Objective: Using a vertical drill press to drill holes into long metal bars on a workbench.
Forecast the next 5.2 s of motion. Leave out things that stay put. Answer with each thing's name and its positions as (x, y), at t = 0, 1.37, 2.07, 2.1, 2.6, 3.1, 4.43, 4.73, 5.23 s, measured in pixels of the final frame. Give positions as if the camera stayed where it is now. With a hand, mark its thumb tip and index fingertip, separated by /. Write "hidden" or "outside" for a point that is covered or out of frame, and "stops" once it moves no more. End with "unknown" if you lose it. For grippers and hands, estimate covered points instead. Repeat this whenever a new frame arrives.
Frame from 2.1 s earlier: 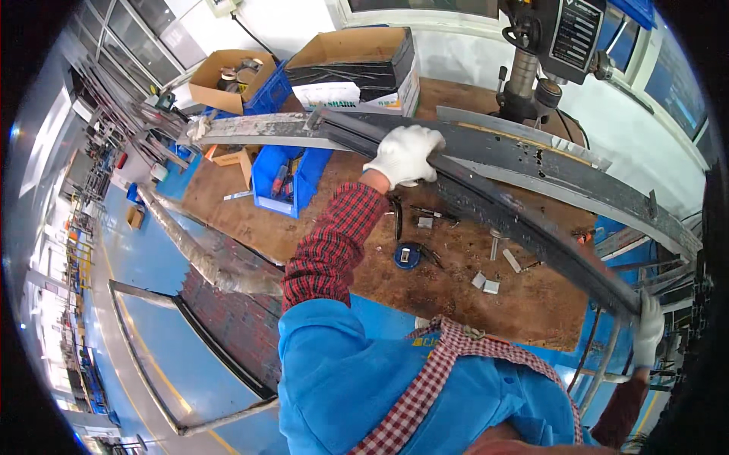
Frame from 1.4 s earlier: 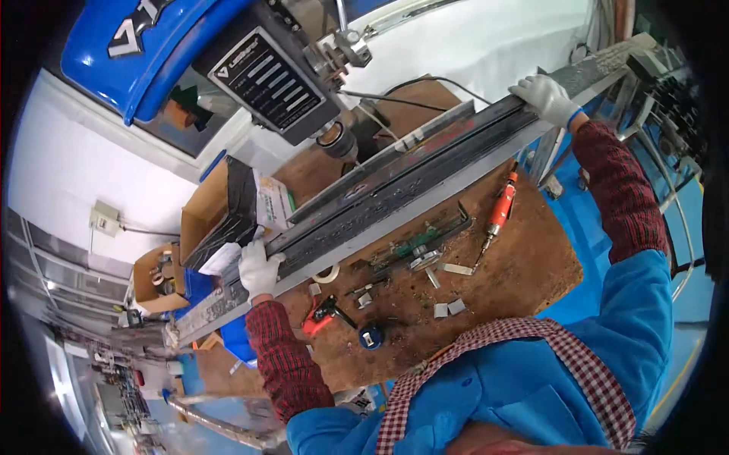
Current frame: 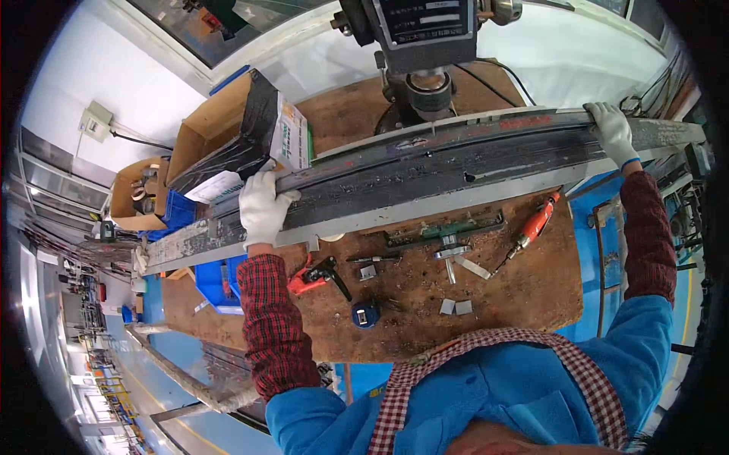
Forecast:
long dark metal bar: (412, 150) (415, 144) (419, 147) (420, 146) (418, 147) (420, 144) (445, 140) stops
drill press feed handle: hidden outside (549, 51) (551, 50) (537, 55) (546, 53) hidden hidden hidden
left hand: (293, 193)/(277, 178) (298, 184)/(278, 171) (301, 185)/(282, 174) (302, 184)/(282, 173) (301, 189)/(280, 175) (303, 183)/(283, 172) (315, 184)/(294, 172) stops

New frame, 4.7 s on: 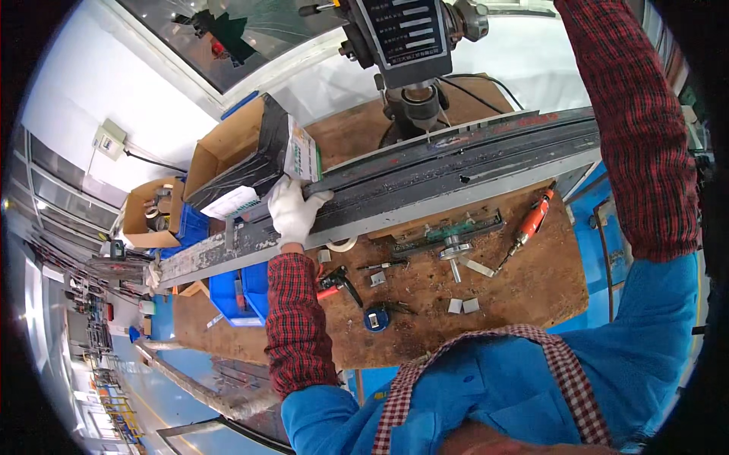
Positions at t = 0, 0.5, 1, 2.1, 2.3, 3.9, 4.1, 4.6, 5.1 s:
long dark metal bar: (447, 149) (445, 151) (443, 150) (444, 151) (444, 155) (462, 197) (470, 218) (602, 211) hidden
drill press feed handle: hidden hidden (532, 23) (516, 69) (505, 66) outside stops
left hand: (325, 196)/(305, 188) (325, 197)/(304, 191) (324, 192)/(303, 188) (328, 198)/(306, 192) (326, 200)/(305, 193) (324, 319)/(306, 298) (342, 365)/(323, 342) (403, 366)/(389, 332) unknown

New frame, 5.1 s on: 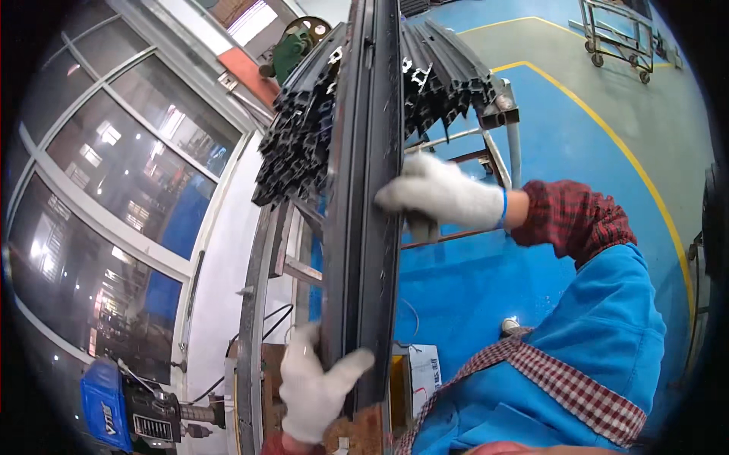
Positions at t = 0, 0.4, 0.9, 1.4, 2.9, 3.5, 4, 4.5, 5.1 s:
long dark metal bar: (367, 159) (449, 65) (459, 42) (441, 38) hidden hidden hidden hidden hidden
left hand: (363, 353)/(332, 330) (462, 115)/(438, 134) (459, 57)/(438, 71) (431, 261)/(415, 243) outside unknown
right hand: (386, 204)/(402, 216) (453, 63)/(460, 75) (467, 70)/(469, 67) (446, 46)/(445, 52) outside outside outside outside (479, 411)/(463, 417)

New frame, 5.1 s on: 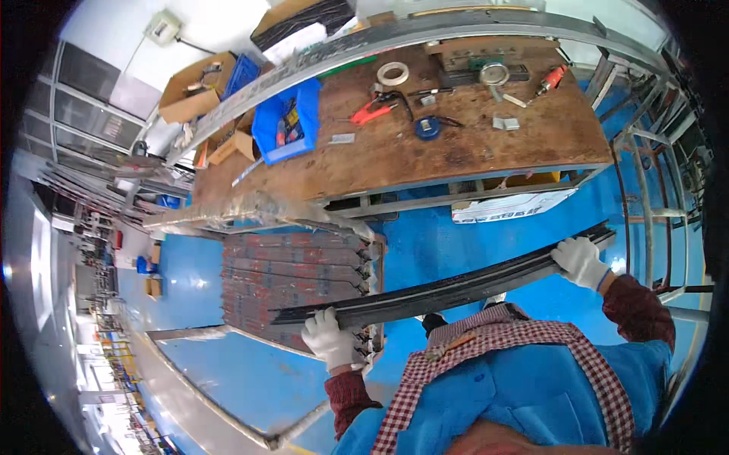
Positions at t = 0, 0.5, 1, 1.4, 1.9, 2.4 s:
long dark metal bar: (450, 292) (471, 192) (463, 62) (454, 26) (449, 13) (451, 11)
left hand: (334, 325)/(327, 313) (369, 183)/(367, 162) (383, 70)/(382, 56) (363, 52)/(359, 39) (356, 44)/(348, 33) (358, 44)/(350, 33)
right hand: (560, 270)/(557, 254) (600, 239)/(602, 215) (620, 169)/(621, 141) (593, 60)/(581, 39) (546, 24)/(538, 6) (546, 25)/outside

